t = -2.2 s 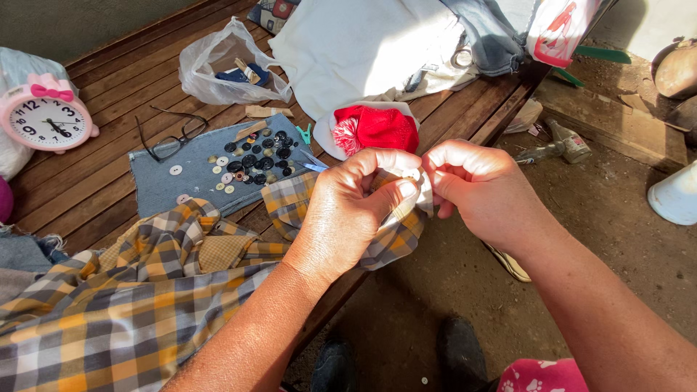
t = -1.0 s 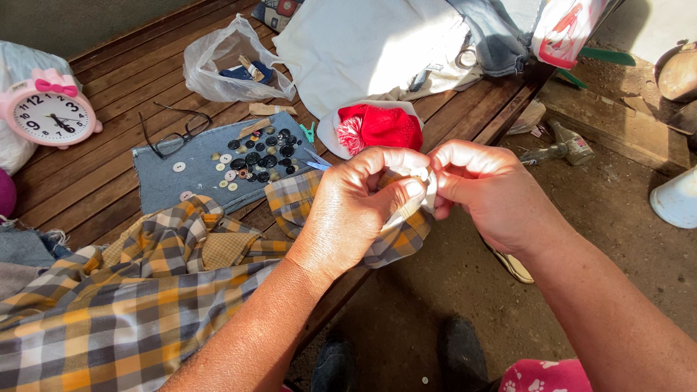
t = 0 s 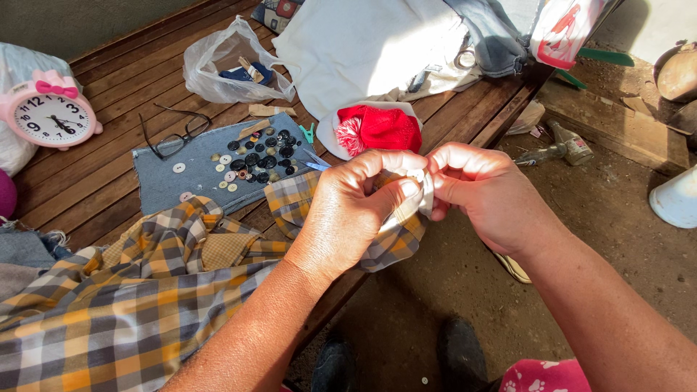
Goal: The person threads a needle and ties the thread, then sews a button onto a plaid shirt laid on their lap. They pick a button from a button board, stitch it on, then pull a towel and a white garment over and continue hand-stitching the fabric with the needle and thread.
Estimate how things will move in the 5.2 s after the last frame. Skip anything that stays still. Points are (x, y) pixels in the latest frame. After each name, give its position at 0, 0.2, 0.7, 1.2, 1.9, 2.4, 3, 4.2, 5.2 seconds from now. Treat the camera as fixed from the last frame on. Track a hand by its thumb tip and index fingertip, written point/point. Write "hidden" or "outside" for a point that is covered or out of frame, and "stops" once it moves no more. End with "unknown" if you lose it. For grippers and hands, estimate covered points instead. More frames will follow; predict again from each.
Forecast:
yellow and gray plaid shirt: (181, 296) (181, 296) (182, 296) (182, 297) (183, 295) (173, 294) (186, 275) (187, 273) (191, 272)
small cream button: hidden hidden hidden hidden (420, 180) (417, 184) (429, 206) (424, 202) (413, 187)
left hand: (412, 184)/(422, 167) (412, 185)/(419, 169) (405, 189)/(419, 169) (406, 189)/(420, 169) (414, 186)/(426, 169) (413, 188)/(421, 174) (426, 215)/(438, 200) (421, 208)/(428, 195) (408, 193)/(416, 177)
right hand: (427, 182)/(426, 184) (428, 184)/(426, 186) (431, 183)/(425, 185) (429, 187)/(422, 189) (435, 183)/(427, 188) (430, 190)/(423, 192) (445, 218)/(436, 216) (433, 211)/(417, 202) (428, 202)/(419, 186)

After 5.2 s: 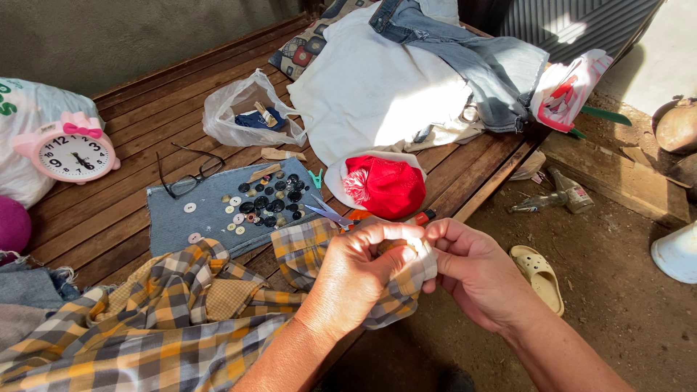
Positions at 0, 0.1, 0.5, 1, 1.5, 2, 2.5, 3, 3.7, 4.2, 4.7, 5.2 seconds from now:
yellow and gray plaid shirt: (196, 324) (198, 324) (199, 322) (196, 325) (195, 327) (195, 327) (194, 330) (192, 334) (189, 338) stops
sewing needle with thread: hidden hidden (409, 233) (421, 234) (450, 219) (416, 252) (407, 245) (407, 244) (417, 243) (429, 247) (449, 210) (460, 207)
small cream button: (416, 244) (418, 245) (414, 245) (410, 244) (393, 233) (391, 232) (398, 237) (402, 237) hidden hidden (422, 268) (423, 266)
left hand: (411, 250)/(419, 234) (416, 254)/(423, 238) (411, 246)/(409, 228) (407, 251)/(408, 236) (391, 241)/(377, 206) (389, 237)/(382, 220) (396, 244)/(387, 227) (398, 247)/(393, 232) (408, 255)/(407, 248) (404, 270)/(416, 265) (417, 277)/(417, 260) (417, 276)/(419, 260)
right hand: (431, 256)/(422, 239) (422, 250)/(417, 236) (419, 240)/(422, 232) (431, 234)/(435, 228) (457, 232)/(444, 214) (429, 253)/(422, 250) (418, 256)/(415, 246) (413, 256)/(410, 255) (430, 234)/(420, 244) (431, 230)/(431, 241) (458, 217)/(450, 212) (471, 206)/(464, 201)

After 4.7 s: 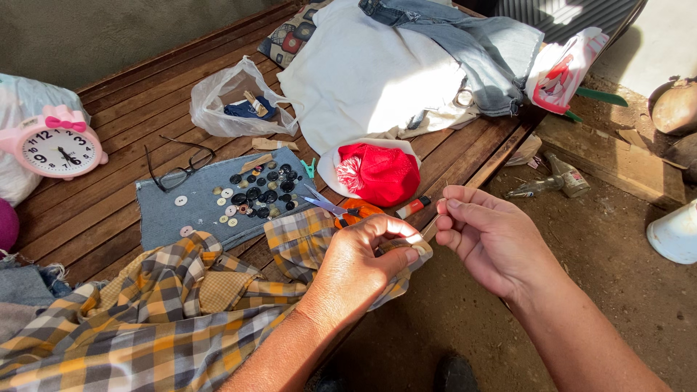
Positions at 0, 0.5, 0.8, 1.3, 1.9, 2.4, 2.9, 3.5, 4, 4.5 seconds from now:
sewing needle with thread: (446, 193) (458, 189) (441, 226) (420, 217) (421, 215) (421, 213) hidden hidden hidden hidden
small cream button: (419, 249) (421, 247) hidden hidden hidden hidden hidden hidden (416, 213) (420, 222)
left hand: (415, 258)/(415, 241) (415, 257)/(417, 241) (405, 240)/(406, 222) (403, 233)/(394, 211) (406, 230)/(407, 219) (409, 227)/(409, 216) (408, 226)/(413, 214) (412, 226)/(417, 211) (418, 226)/(417, 210) (415, 227)/(417, 217)
right hand: (456, 199)/(447, 195) (469, 188)/(462, 183) (442, 207)/(438, 203) (428, 217)/(428, 209) (428, 225)/(421, 220) (428, 223)/(419, 216) (430, 225)/(419, 227) (429, 225)/(420, 223) stops

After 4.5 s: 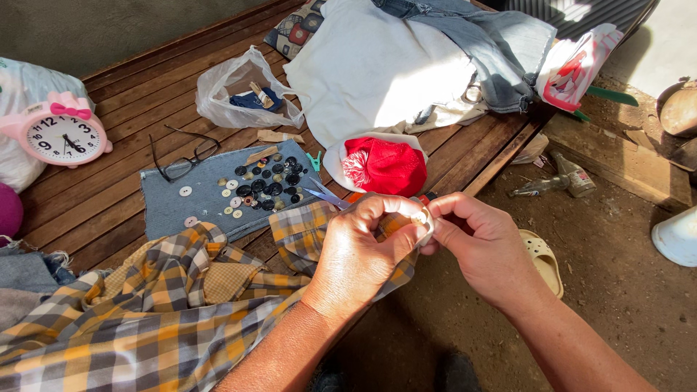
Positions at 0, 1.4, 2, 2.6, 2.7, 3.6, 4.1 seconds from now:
sewing needle with thread: hidden (424, 217) (442, 204) (401, 216) (397, 216) (399, 216) (402, 210)
small cream button: (424, 223) (410, 227) (395, 211) (388, 208) (385, 207) (390, 209) (399, 206)
left hand: (419, 229)/(421, 218) (411, 237)/(401, 220) (398, 221)/(390, 207) (392, 219)/(374, 193) (392, 213)/(375, 187) (394, 214)/(382, 198) (396, 217)/(390, 209)
right hand: (432, 224)/(422, 221) (442, 208)/(438, 208) (445, 211)/(433, 206) (416, 227)/(410, 220) (411, 226)/(408, 216) (410, 223)/(406, 213) (408, 221)/(413, 213)

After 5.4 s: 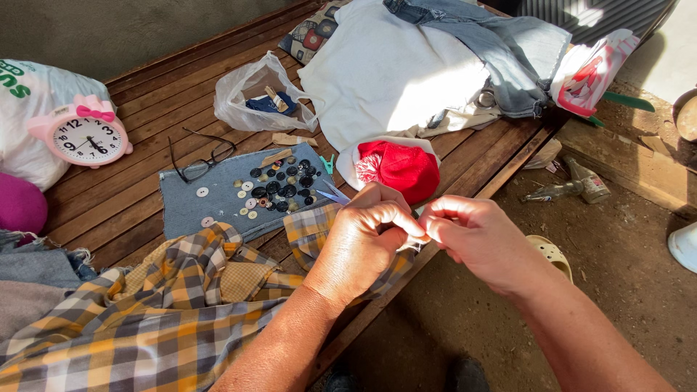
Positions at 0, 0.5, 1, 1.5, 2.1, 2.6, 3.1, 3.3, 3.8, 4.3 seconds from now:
yellow and gray plaid shirt: (209, 307) (208, 309) (201, 309) (200, 315) (195, 318) (196, 317) (201, 311) (203, 311) (198, 313) (196, 311)
sewing needle with thread: (423, 228) (435, 191) (388, 152) (347, 167) (340, 183) (334, 198) hidden hidden hidden hidden
orange-handled scissors: (337, 195) (337, 195) (337, 195) (337, 195) (358, 211) (383, 208) (401, 232) (397, 235) (382, 230) (375, 224)
left hand: (411, 236)/(419, 232) (403, 246)/(414, 241) (390, 222)/(403, 210) (350, 198)/(353, 194) (328, 206)/(336, 188) (333, 209)/(343, 179) (334, 211)/(349, 174) (341, 210)/(360, 176) (342, 217)/(365, 178) (334, 217)/(351, 178)
right hand: (430, 229)/(421, 233) (450, 178)/(440, 188) (394, 150)/(390, 159) (350, 155)/(346, 162) (369, 233)/(384, 211) (392, 220)/(412, 192) (422, 267)/(447, 263) (409, 265)/(437, 266) (385, 257)/(406, 255) (382, 252)/(407, 246)

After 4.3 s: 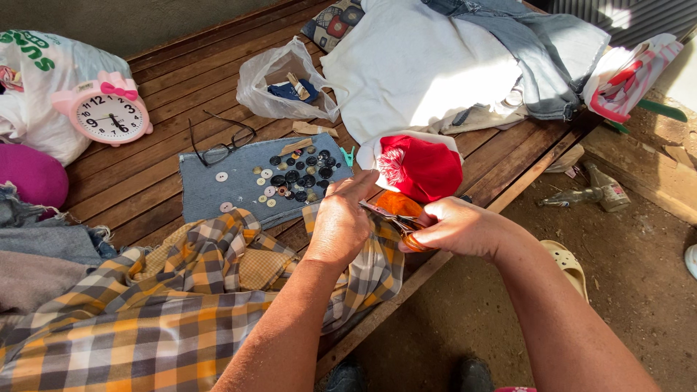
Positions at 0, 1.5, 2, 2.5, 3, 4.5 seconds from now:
orange-handled scissors: (401, 221) (399, 214) (400, 209) (396, 210) (415, 224) (415, 224)
left hand: (356, 211)/(375, 173) (340, 207)/(356, 161) (350, 205)/(366, 156) (345, 210)/(350, 175) (350, 191)/(338, 173) (323, 227)/(323, 222)
right hand: (403, 249)/(427, 245) (413, 251)/(437, 237) (414, 239)/(429, 234) (417, 234)/(426, 211) (374, 186)/(370, 182) (348, 214)/(347, 210)

